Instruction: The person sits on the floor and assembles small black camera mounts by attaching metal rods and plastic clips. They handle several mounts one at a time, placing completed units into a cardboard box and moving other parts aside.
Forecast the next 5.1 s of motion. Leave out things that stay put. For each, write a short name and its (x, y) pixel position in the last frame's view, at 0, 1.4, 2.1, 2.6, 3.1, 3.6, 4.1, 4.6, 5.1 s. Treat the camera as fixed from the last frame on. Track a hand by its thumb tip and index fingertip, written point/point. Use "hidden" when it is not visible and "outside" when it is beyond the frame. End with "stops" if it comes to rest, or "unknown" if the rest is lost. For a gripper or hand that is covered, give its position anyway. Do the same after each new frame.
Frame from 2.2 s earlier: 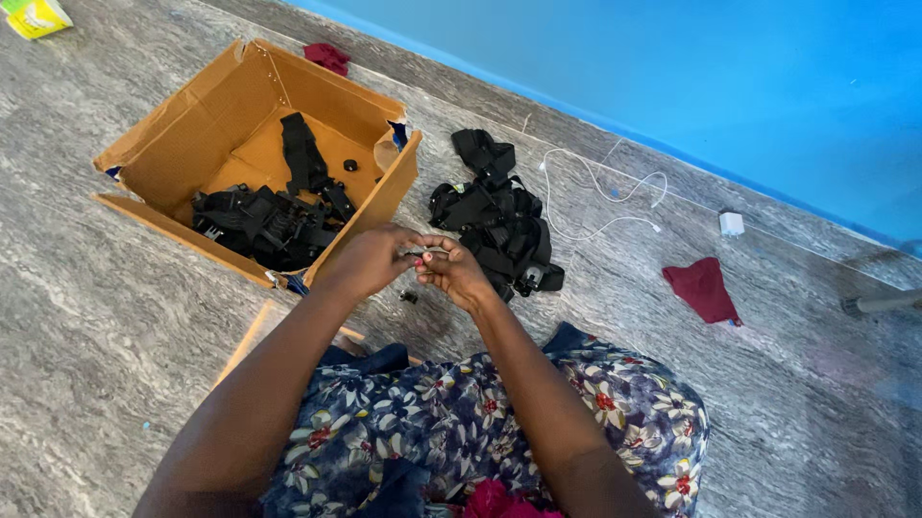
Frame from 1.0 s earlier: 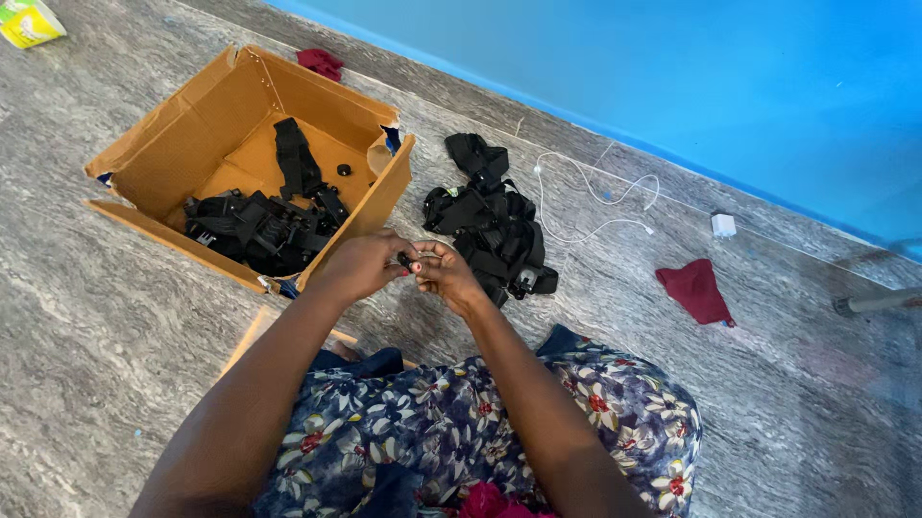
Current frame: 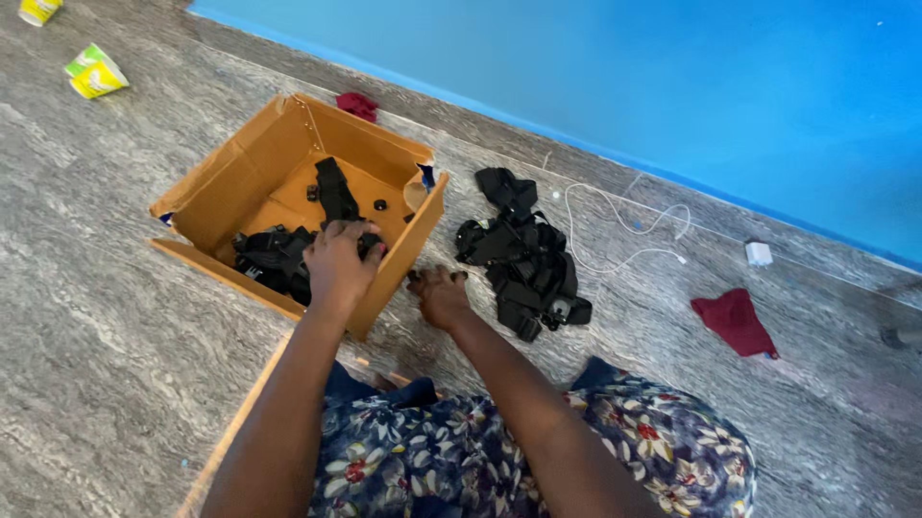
small black mount clip: (413, 276) (400, 228) hidden hidden hidden hidden hidden hidden hidden
small black mount clip: (460, 275) (488, 286) (459, 281) (415, 229) hidden hidden hidden hidden hidden
black head strap mount: (519, 309) (519, 309) (519, 309) (519, 309) (502, 284) (526, 263) (496, 259) (485, 272) (426, 241)
left hand: (380, 251)/(373, 231) (399, 244)/(391, 220) (444, 300)/(451, 262) (408, 248)/(405, 223) (413, 272)/(416, 237) (465, 317)/(466, 256) (440, 286)/(440, 252) (456, 300)/(451, 271) (360, 219)/(362, 200)
right hand: (423, 304)/(408, 286) (485, 282)/(486, 268) (460, 279)/(455, 269) (510, 253)/(510, 249) (483, 286)/(492, 285) (508, 240)/(500, 238) (544, 224)/(524, 223) (491, 266)/(470, 241) (462, 277)/(448, 245)

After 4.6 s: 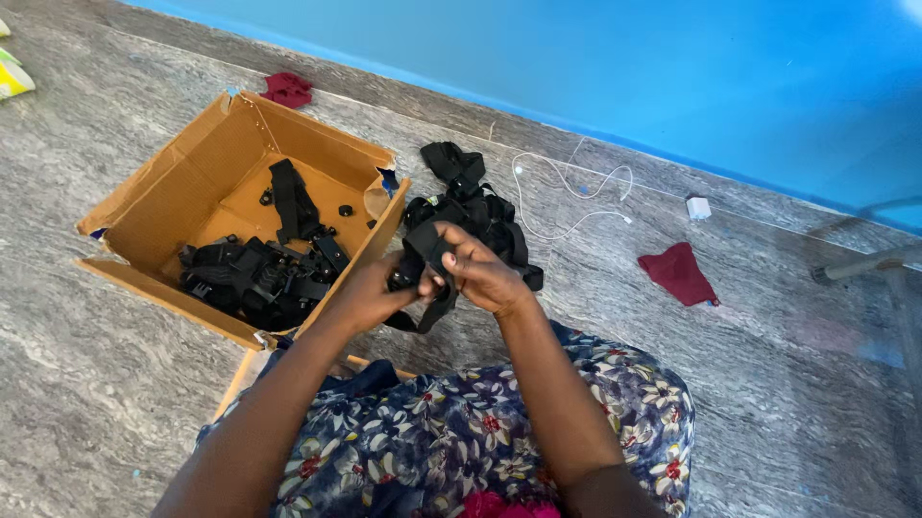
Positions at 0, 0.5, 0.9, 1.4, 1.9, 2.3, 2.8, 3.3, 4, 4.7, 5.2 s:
black head strap mount: (424, 273) (351, 249) (352, 238) (256, 269) (256, 269) (256, 269) (256, 269) (256, 269) hidden hidden hidden
black head strap mount: (521, 269) (521, 269) (521, 269) (510, 269) (478, 277) (426, 263) (417, 259) (346, 283) (235, 207) stops
black head strap mount: hidden hidden hidden hidden hidden hidden hidden (461, 219) (475, 237) (444, 256) (427, 240)
left hand: (419, 292)/(412, 262) (307, 218)/(306, 197) (294, 224)/(293, 194) (226, 224)/(215, 187) (320, 227)/(324, 208) (418, 305)/(414, 226) (366, 266)/(379, 244) (334, 233)/(352, 226) (319, 242)/(308, 216) (357, 258)/(353, 233) (370, 264)/(373, 239)
right hand: (447, 256)/(425, 231) (420, 269)/(403, 236) (436, 247)/(424, 229) (512, 239)/(508, 234) (464, 304)/(471, 291) (474, 228)/(462, 225) (494, 214)/(482, 209) (460, 237)/(454, 238) (485, 254)/(484, 234) (456, 262)/(461, 258) (437, 247)/(445, 245)

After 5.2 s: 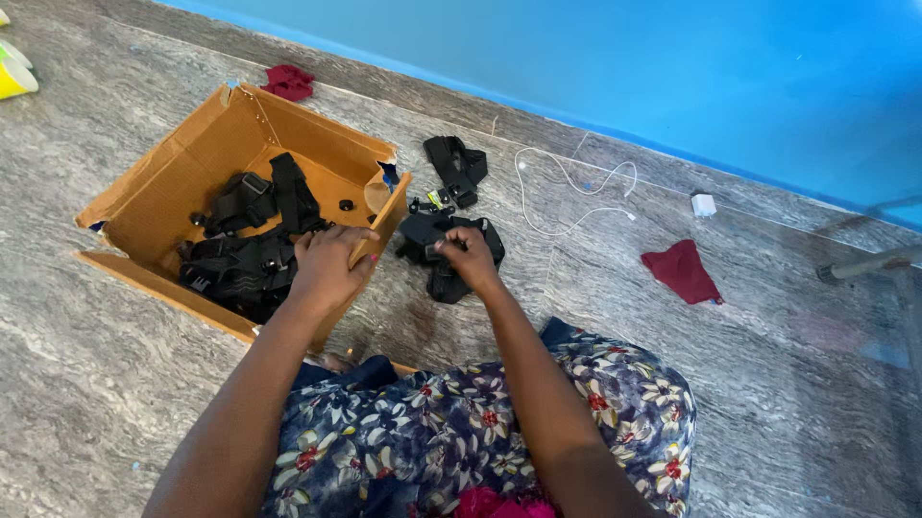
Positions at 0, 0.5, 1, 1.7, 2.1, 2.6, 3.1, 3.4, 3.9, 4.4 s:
black head strap mount: (428, 237) (420, 252) (379, 240) (278, 182) (359, 236) (391, 261) (389, 268) (363, 245) (373, 241) (214, 210)
small black mount clip: hidden (429, 351) hidden hidden (397, 311) stops
left hand: (371, 262)/(374, 237) (413, 270)/(399, 261) (353, 225)/(362, 213) (305, 211)/(240, 173) (348, 243)/(331, 200) (383, 250)/(382, 263) (374, 252)/(375, 247) (302, 206)/(323, 215) (303, 206)/(327, 214) (266, 213)/(232, 201)
right hand: (438, 245)/(445, 243) (450, 226)/(442, 227) (427, 305)/(420, 306) (400, 358)/(389, 354) (393, 278)/(395, 260) (435, 228)/(423, 223) (401, 265)/(390, 256) (423, 271)/(414, 270) (441, 231)/(431, 240) (441, 287)/(444, 258)

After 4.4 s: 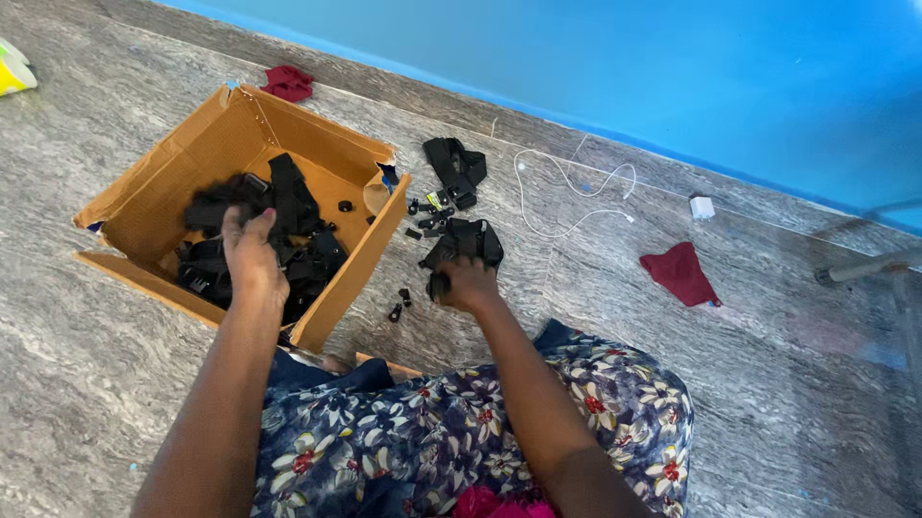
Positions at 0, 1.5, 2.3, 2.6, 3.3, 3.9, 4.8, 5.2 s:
black head strap mount: (449, 268) (416, 257) (399, 260) (391, 251) (259, 206) (236, 209) stops
black head strap mount: (478, 240) (478, 240) (478, 240) (478, 240) (457, 263) (457, 255) (413, 278) (400, 243)
left hand: (270, 217)/(237, 204) (360, 227)/(376, 248) (337, 222)/(347, 218) (329, 224)/(341, 214) (280, 222)/(242, 196) (345, 241)/(341, 219) (405, 257)/(415, 265) (382, 243)/(390, 240)
right hand: (442, 291)/(446, 263) (462, 227)/(456, 221) (436, 268)/(439, 262) (442, 244)/(435, 241) (478, 253)/(475, 247) (475, 264)/(473, 262) (446, 229)/(432, 234) (414, 269)/(422, 240)

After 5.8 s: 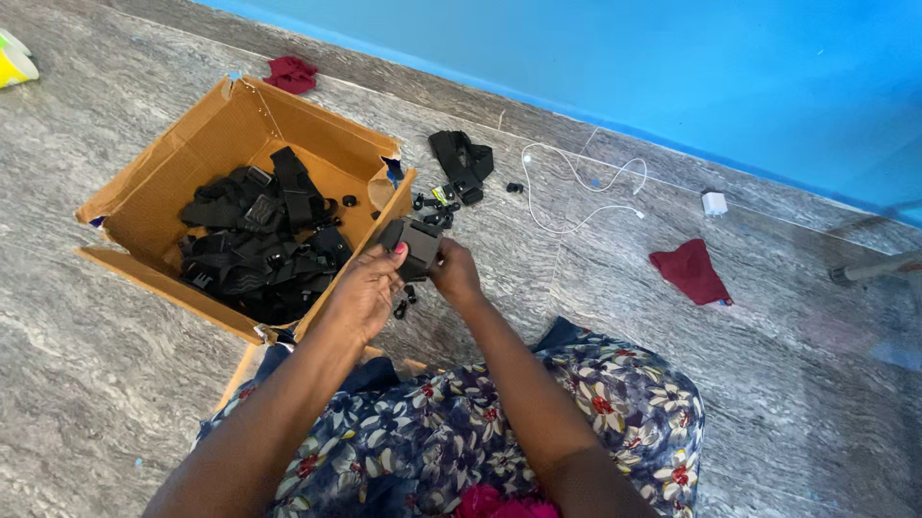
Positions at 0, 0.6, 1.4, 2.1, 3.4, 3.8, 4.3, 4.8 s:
black head strap mount: (412, 248) (394, 244) (424, 249) (426, 260) (422, 266) (440, 256) (434, 256) (310, 225)
left hand: (402, 247)/(404, 247) (380, 247)/(391, 241) (421, 250)/(418, 248) (429, 264)/(417, 272) (413, 253)/(420, 246) (433, 311)/(422, 237) (424, 271)/(412, 237) (306, 209)/(267, 187)
right hand: (425, 260)/(425, 244) (421, 249)/(423, 234) (436, 243)/(424, 226) (442, 242)/(421, 221) (432, 245)/(432, 228) (465, 232)/(468, 208) (457, 241)/(461, 229) (433, 246)/(427, 242)

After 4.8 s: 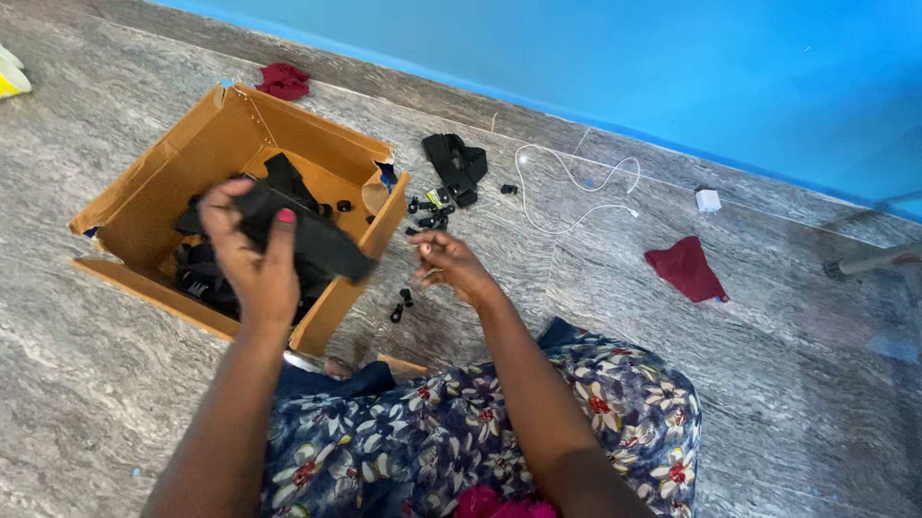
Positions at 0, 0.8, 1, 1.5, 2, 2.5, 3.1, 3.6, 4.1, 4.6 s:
black head strap mount: (298, 230) (258, 253) stops
black head strap mount: (454, 164) (454, 164) (454, 164) (446, 151) (437, 236) (441, 238) (444, 227) stops
small black mount clip: (509, 189) (509, 189) (509, 189) (509, 189) (509, 189) (480, 186) hidden hidden hidden hidden
bunch of small black mount parts: (431, 210) (431, 210) (431, 210) (417, 205) (407, 255) stops
left hand: (294, 214)/(254, 193) (357, 287)/(348, 253) (353, 292)/(346, 255) (361, 291)/(355, 255) (357, 297)/(354, 256) (365, 300)/(358, 260) (429, 348)/(435, 337) (398, 330)/(402, 307) (391, 363)/(377, 354) (408, 382)/(392, 371)
right hand: (425, 249)/(419, 246) (469, 218)/(487, 194) (468, 202)/(485, 178) (412, 197)/(430, 173) (442, 205)/(452, 187) (475, 204)/(481, 183) (470, 253)/(472, 210) (438, 355)/(419, 356) (442, 329)/(442, 328) (444, 329)/(441, 325)

